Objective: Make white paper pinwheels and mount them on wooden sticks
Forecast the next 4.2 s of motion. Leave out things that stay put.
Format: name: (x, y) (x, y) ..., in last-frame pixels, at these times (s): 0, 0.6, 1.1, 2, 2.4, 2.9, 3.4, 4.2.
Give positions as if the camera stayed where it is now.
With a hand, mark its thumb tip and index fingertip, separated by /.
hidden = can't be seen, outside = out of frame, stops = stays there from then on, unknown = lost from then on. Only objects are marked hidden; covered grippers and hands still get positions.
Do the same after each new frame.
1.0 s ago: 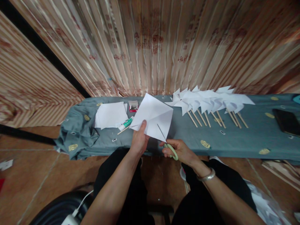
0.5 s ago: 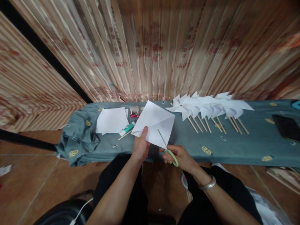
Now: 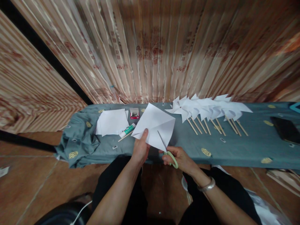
white paper square with diagonal slits: (155, 126) (155, 126) (154, 126) (158, 138) (167, 149) (171, 134) (161, 130) (149, 123)
scissors with light green handles: (167, 151) (168, 151) (167, 151) (192, 135) (187, 136) (193, 131) (183, 132) (163, 156)
left hand: (148, 128)/(145, 123) (148, 129)/(146, 123) (148, 128)/(145, 123) (150, 135)/(150, 132) (163, 145)/(161, 144) (159, 138)/(162, 138) (164, 139)/(159, 134) (153, 132)/(148, 128)
right hand: (161, 157)/(159, 156) (162, 157)/(160, 156) (160, 159)/(161, 157) (182, 141)/(182, 138) (177, 143)/(177, 139) (181, 133)/(182, 131) (174, 135)/(175, 137) (157, 162)/(157, 164)

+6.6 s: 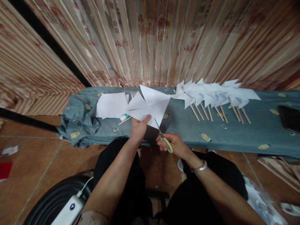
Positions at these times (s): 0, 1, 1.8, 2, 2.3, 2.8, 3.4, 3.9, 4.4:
white paper square with diagonal slits: (148, 106) (152, 108) (154, 110) (155, 110) (155, 110) (156, 111) (155, 111) (147, 111) (165, 124)
scissors with light green handles: (162, 136) (163, 135) (164, 135) (164, 135) (164, 135) (164, 135) (164, 135) (185, 126) (189, 119)
left hand: (152, 115)/(148, 109) (155, 118)/(152, 116) (157, 120)/(153, 118) (157, 120)/(154, 119) (158, 121)/(154, 119) (158, 122)/(154, 119) (157, 121)/(153, 119) (149, 121)/(146, 115) (159, 125)/(160, 124)
right hand: (155, 142)/(157, 144) (156, 141)/(157, 142) (156, 140)/(158, 142) (156, 139)/(158, 142) (157, 139)/(159, 143) (157, 139)/(160, 144) (156, 139)/(159, 144) (178, 129)/(176, 131) (179, 123)/(179, 121)

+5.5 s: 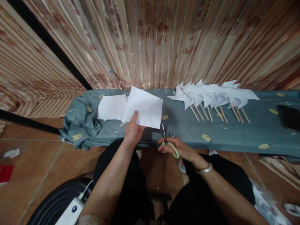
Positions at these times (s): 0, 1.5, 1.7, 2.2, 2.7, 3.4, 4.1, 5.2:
white paper square with diagonal slits: (144, 109) (149, 110) (148, 110) (148, 109) (147, 109) (149, 110) (152, 112) (155, 112)
left hand: (137, 111)/(138, 106) (142, 112)/(141, 106) (142, 112)/(140, 106) (140, 112)/(140, 106) (140, 112)/(140, 106) (141, 113)/(142, 107) (145, 115)/(147, 110) (147, 115)/(148, 110)
right hand: (162, 148)/(158, 145) (161, 147)/(160, 147) (161, 148)/(159, 146) (161, 147)/(159, 146) (160, 147)/(159, 146) (160, 147)/(159, 146) (160, 144)/(159, 143) (159, 142)/(160, 142)

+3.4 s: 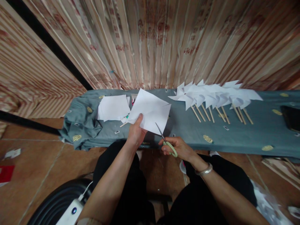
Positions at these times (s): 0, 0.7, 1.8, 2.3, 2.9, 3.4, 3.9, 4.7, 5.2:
white paper square with diagonal slits: (150, 111) (153, 113) (155, 112) (155, 112) (155, 113) (146, 113) (152, 120) (157, 121) (157, 121)
scissors with light green handles: (165, 140) (166, 139) (167, 138) (167, 138) (167, 138) (175, 141) (185, 120) (185, 118) (182, 115)
left hand: (142, 114)/(142, 108) (146, 116)/(148, 111) (148, 116)/(149, 111) (149, 116)/(150, 112) (149, 116)/(149, 112) (140, 116)/(140, 111) (146, 120)/(147, 117) (153, 121)/(155, 121) (157, 144)/(160, 143)
right hand: (160, 148)/(160, 147) (161, 146)/(159, 145) (160, 144)/(161, 144) (160, 144)/(161, 143) (160, 144)/(161, 144) (171, 150)/(174, 148) (185, 126)/(189, 119) (186, 123)/(188, 114) (183, 119)/(185, 119)

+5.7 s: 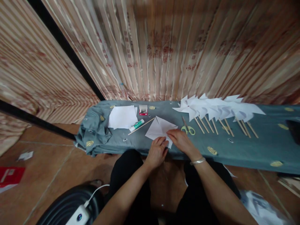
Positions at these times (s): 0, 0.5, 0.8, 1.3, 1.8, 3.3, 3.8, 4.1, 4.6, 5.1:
green and white glue stick: (136, 126) (136, 126) (136, 126) (138, 123) (157, 117) (156, 112) (163, 119) (172, 119) (171, 120) (168, 122)
small white glue stick cap: hidden hidden hidden hidden (162, 128) (174, 118) stops
left hand: (167, 149)/(170, 142) (167, 149)/(170, 143) (166, 146)/(168, 143) (138, 127)/(139, 125) (159, 120)/(158, 118) (158, 114)/(157, 115) (165, 123)/(165, 121) (160, 130)/(165, 127) (163, 142)/(167, 136) (165, 144)/(168, 137)
right hand: (170, 134)/(167, 136) (168, 136)/(166, 139) (167, 135)/(165, 138) (167, 135)/(165, 138) (163, 126)/(160, 125) (174, 119)/(173, 116) (162, 127)/(161, 124) (175, 120)/(171, 123) (171, 121)/(171, 123) (166, 126)/(167, 126)

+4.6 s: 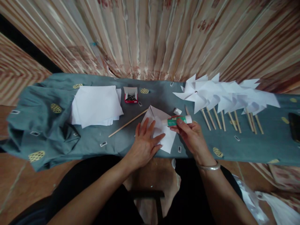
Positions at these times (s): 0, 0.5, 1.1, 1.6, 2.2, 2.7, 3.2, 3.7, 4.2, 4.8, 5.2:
green and white glue stick: (179, 121) (172, 123) (169, 123) (170, 123) (170, 125) (168, 125) (166, 125) (166, 123) (165, 122) (166, 121) (168, 121)
right hand: (176, 120)/(172, 120) (166, 126)/(167, 123) (163, 126)/(164, 124) (164, 126)/(165, 125) (164, 128)/(165, 127) (162, 129)/(163, 127) (160, 129)/(161, 126) (159, 128)/(161, 125) (159, 126)/(161, 123) (159, 124)/(162, 122) (161, 124)/(163, 123)

